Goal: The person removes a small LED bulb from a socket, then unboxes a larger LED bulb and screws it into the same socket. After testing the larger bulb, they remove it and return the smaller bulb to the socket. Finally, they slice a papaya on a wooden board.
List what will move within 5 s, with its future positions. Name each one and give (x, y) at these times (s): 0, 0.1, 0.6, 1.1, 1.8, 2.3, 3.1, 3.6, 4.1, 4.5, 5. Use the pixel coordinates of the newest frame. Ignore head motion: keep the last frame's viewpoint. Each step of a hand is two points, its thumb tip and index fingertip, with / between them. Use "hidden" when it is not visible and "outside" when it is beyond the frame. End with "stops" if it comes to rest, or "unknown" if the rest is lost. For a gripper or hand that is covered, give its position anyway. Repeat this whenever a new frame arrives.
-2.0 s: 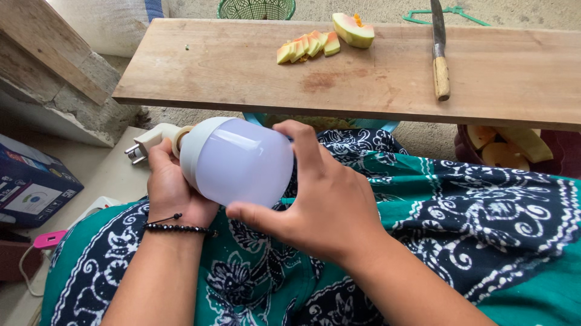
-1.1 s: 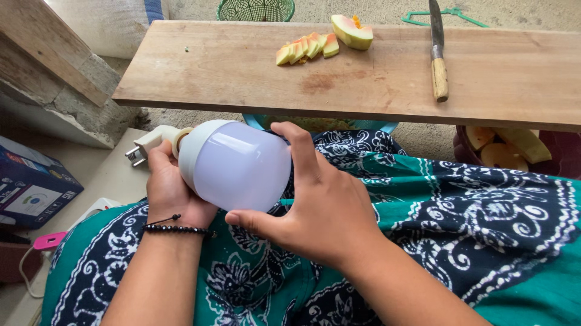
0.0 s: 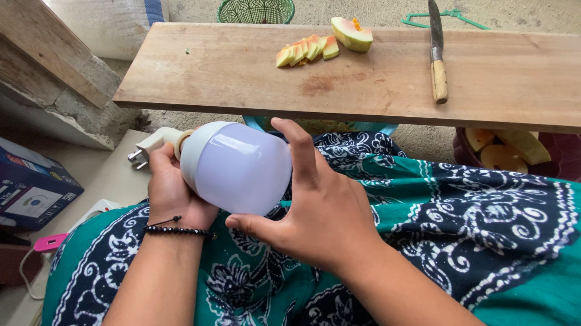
large white LED bulb: (234, 167) (236, 166) (235, 165) (235, 166) (237, 168) (239, 143) (62, 106) (86, 127) (85, 133) (86, 135) (85, 139)
cream plug-in bulb socket: (163, 142) (165, 141) (164, 139) (165, 139) (166, 134) (160, 134) (29, 172) (61, 193) (66, 185) (81, 188) (78, 191)
small white bulb cap: hidden hidden hidden hidden hidden (312, 204) (112, 161) (148, 153) (152, 154) (153, 157) (149, 164)
left hand: (169, 141)/(205, 124) (171, 140)/(206, 125) (171, 139)/(205, 125) (172, 138)/(206, 122) (171, 138)/(209, 126) (147, 134)/(175, 115) outside/(20, 177) (63, 195)/(54, 189) (65, 188)/(62, 188) (88, 191)/(75, 191) (85, 194)/(70, 197)
right hand: (224, 225)/(277, 116) (230, 214)/(287, 119) (232, 216)/(285, 120) (231, 226)/(274, 116) (229, 218)/(287, 130) (293, 130)/(271, 145) (13, 124)/(104, 93) (77, 107)/(140, 117) (111, 107)/(117, 120) (118, 109)/(117, 125) (105, 119)/(118, 132)

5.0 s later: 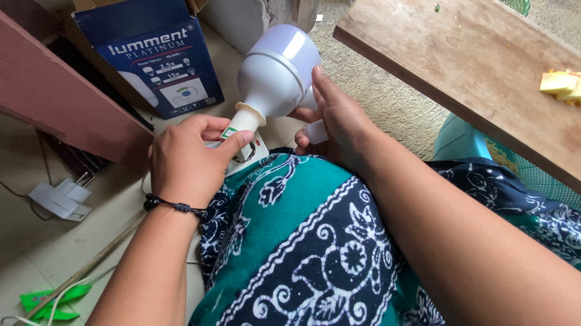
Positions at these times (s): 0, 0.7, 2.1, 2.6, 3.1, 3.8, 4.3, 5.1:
large white LED bulb: (277, 72) (271, 80) (243, 80) (222, 78) (199, 54) (192, 49) (197, 45) (197, 45)
cream plug-in bulb socket: (241, 126) (238, 135) (230, 140) (226, 139) (209, 108) (205, 104) stops
blue cardboard bulb box: (154, 59) (154, 59) (143, 62) (124, 60) (98, 52) (94, 44) stops
white power strip with pink charger: (243, 157) (243, 157) (236, 170) (234, 165) (229, 152) (222, 132) (218, 135) (212, 141)
left hand: (250, 136)/(226, 126) (245, 148)/(224, 140) (245, 152)/(221, 132) (239, 150)/(217, 144) (220, 115)/(197, 120) (223, 139)/(207, 115) (210, 130)/(201, 114) (209, 135)/(203, 117)
right hand: (318, 65)/(295, 76) (288, 98)/(286, 81) (270, 125)/(251, 84) (257, 146)/(209, 125) (236, 129)/(223, 95) (251, 130)/(246, 118) (254, 141)/(252, 129) (266, 133)/(258, 124)

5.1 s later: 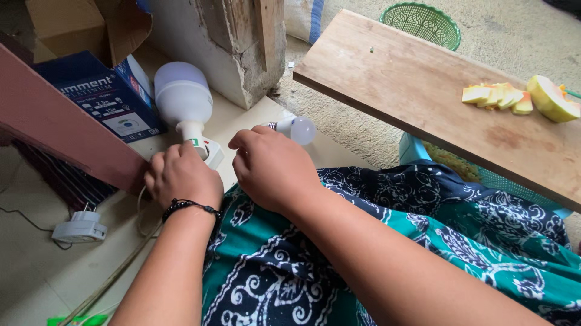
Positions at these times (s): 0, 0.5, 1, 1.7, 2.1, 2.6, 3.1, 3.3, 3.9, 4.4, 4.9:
small white LED bulb: (295, 129) (295, 129) (295, 129) (283, 142) (230, 138) (191, 140) (222, 115) (229, 113) (303, 124) (453, 166) (495, 190)
small white bulb cap: hidden hidden hidden hidden hidden hidden hidden hidden hidden (497, 196) (555, 216)
left hand: (196, 163)/(191, 148) (256, 141)/(251, 122) (265, 152)/(255, 141) (257, 158)/(245, 148) (232, 172)/(215, 149) (217, 173)/(191, 161) (195, 151)/(185, 116) (187, 102)/(168, 66) (278, 106)/(294, 108) (431, 122)/(417, 124) (454, 139)/(444, 145)
right hand: (239, 154)/(233, 148) (303, 149)/(308, 124) (303, 148)/(314, 108) (278, 157)/(297, 133) (228, 135)/(236, 115) (188, 152)/(208, 117) (213, 136)/(245, 96) (216, 133)/(254, 97) (290, 141)/(303, 93) (491, 194)/(474, 172) (542, 230)/(528, 184)

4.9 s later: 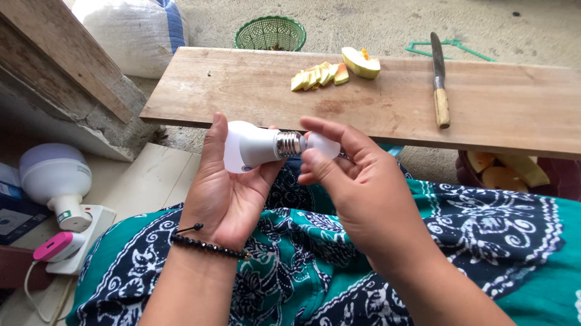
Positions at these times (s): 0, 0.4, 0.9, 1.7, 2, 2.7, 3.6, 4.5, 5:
small white LED bulb: (256, 146) (269, 144) (278, 133) (280, 141) (279, 147) (252, 155) (110, 252) (72, 282) (21, 323)
small white bulb cap: (322, 146) (323, 151) (325, 150) (326, 158) (312, 167) (302, 150) (132, 222) hidden hidden
left hand: (212, 118)/(241, 122) (222, 114)/(250, 118) (231, 103)/(251, 108) (242, 118)/(269, 119) (251, 128)/(264, 118) (231, 144)/(242, 134) (117, 255)/(93, 259) (89, 197)/(56, 184) (227, 118)/(207, 86)
right hand: (308, 162)/(302, 128) (302, 165)/(316, 136) (306, 166)/(319, 133) (309, 152)/(309, 159) (318, 138)/(304, 175) (297, 152)/(288, 157) (112, 200)/(121, 181) (152, 186)/(144, 172) (272, 136)/(255, 114)

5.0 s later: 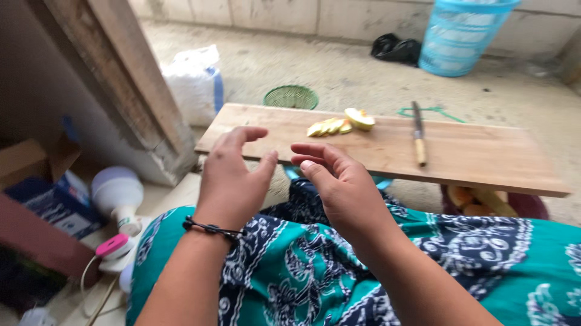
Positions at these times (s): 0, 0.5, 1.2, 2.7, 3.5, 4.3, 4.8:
single papaya slice: hidden hidden hidden (311, 138) (303, 142) (363, 143) (345, 143)
row of papaya slices: (329, 128) (329, 128) (329, 128) (329, 128) (329, 128) (329, 128) (318, 131)
left hand: (273, 153)/(262, 133) (370, 143)/(366, 127) (415, 149)/(415, 137) (312, 143)/(311, 132) (306, 143)/(302, 137) (369, 147)/(363, 145) (352, 143)/(343, 143)
right hand: (304, 165)/(292, 151) (402, 138)/(381, 129) (448, 150)/(435, 144) (334, 134)/(332, 131) (407, 149)/(419, 129) (427, 157)/(438, 141) (414, 151)/(422, 135)

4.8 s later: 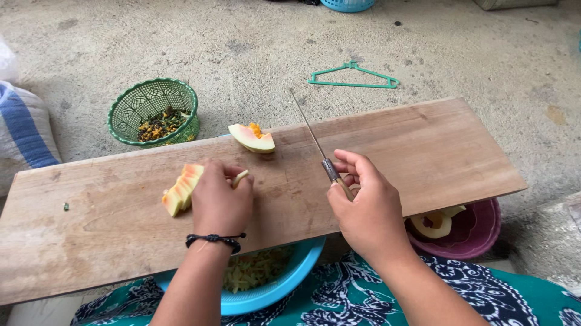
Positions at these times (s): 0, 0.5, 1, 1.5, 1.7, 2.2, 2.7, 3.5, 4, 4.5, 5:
knife with wooden handle: (323, 156) (262, 195) (265, 213) (263, 219) (259, 217) (246, 213) (245, 207) (248, 213) (244, 212) (250, 217) (247, 222)
single papaya slice: (240, 177) (233, 199) stops
row of papaya slices: (184, 188) (161, 202) stops
left hand: (248, 176)/(237, 178) (238, 205)/(228, 191) (230, 210)/(224, 186) (238, 206)/(224, 184) (237, 209)/(231, 196) (234, 208)/(228, 200) (228, 206)/(230, 200) stops
right hand: (332, 184)/(337, 152) (284, 224)/(279, 189) (289, 239)/(284, 197) (274, 243)/(269, 201) (274, 245)/(260, 203) (273, 263)/(254, 215) (270, 251)/(251, 204) (278, 263)/(259, 212) (266, 254)/(253, 205) (276, 259)/(262, 215) (275, 264)/(257, 214)

